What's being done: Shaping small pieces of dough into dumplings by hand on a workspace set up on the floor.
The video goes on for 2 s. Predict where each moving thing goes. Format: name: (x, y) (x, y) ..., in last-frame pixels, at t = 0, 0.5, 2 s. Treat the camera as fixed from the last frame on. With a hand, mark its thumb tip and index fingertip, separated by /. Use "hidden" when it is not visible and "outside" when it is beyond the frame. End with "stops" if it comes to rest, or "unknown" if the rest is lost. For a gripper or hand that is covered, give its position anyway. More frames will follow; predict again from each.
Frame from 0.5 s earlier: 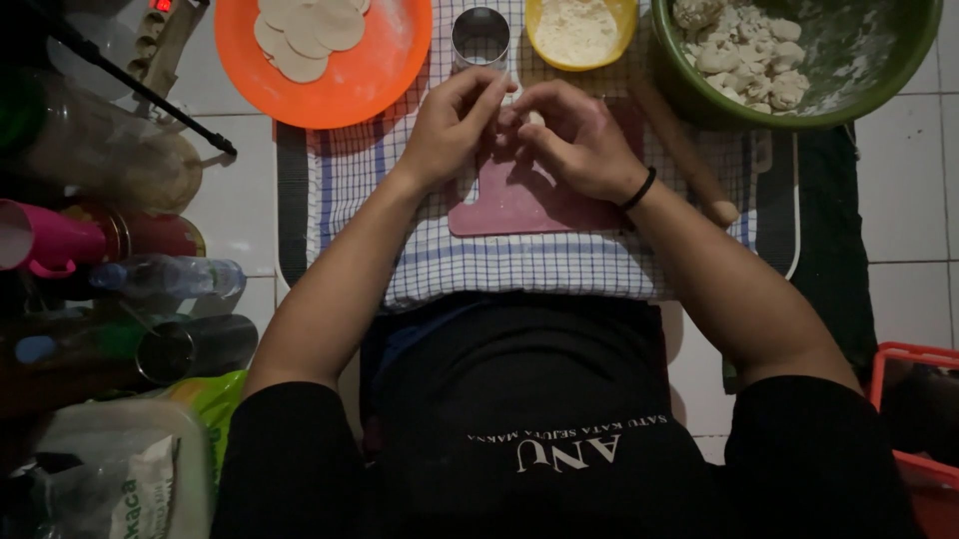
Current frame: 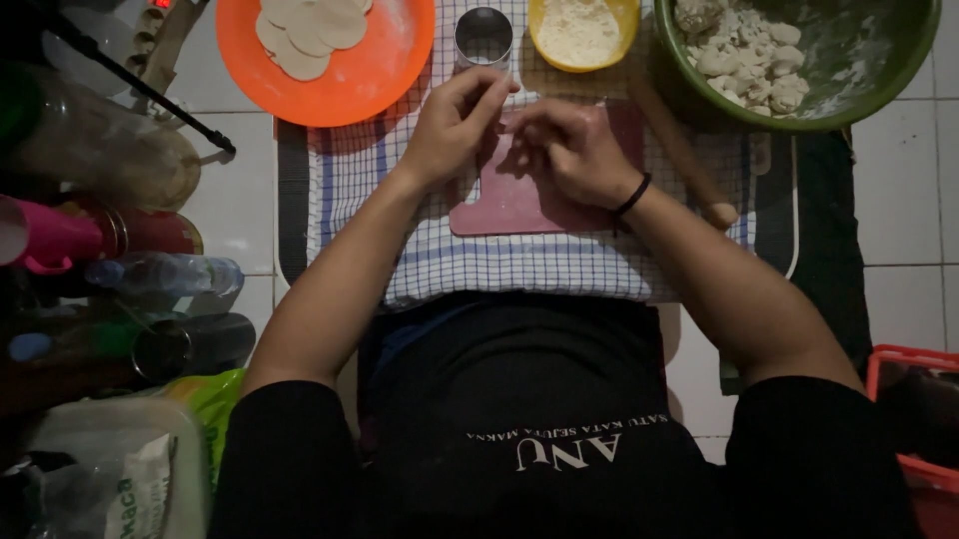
right hand: (539, 138)/(509, 130) (519, 142)/(511, 96) (520, 141)/(510, 122)

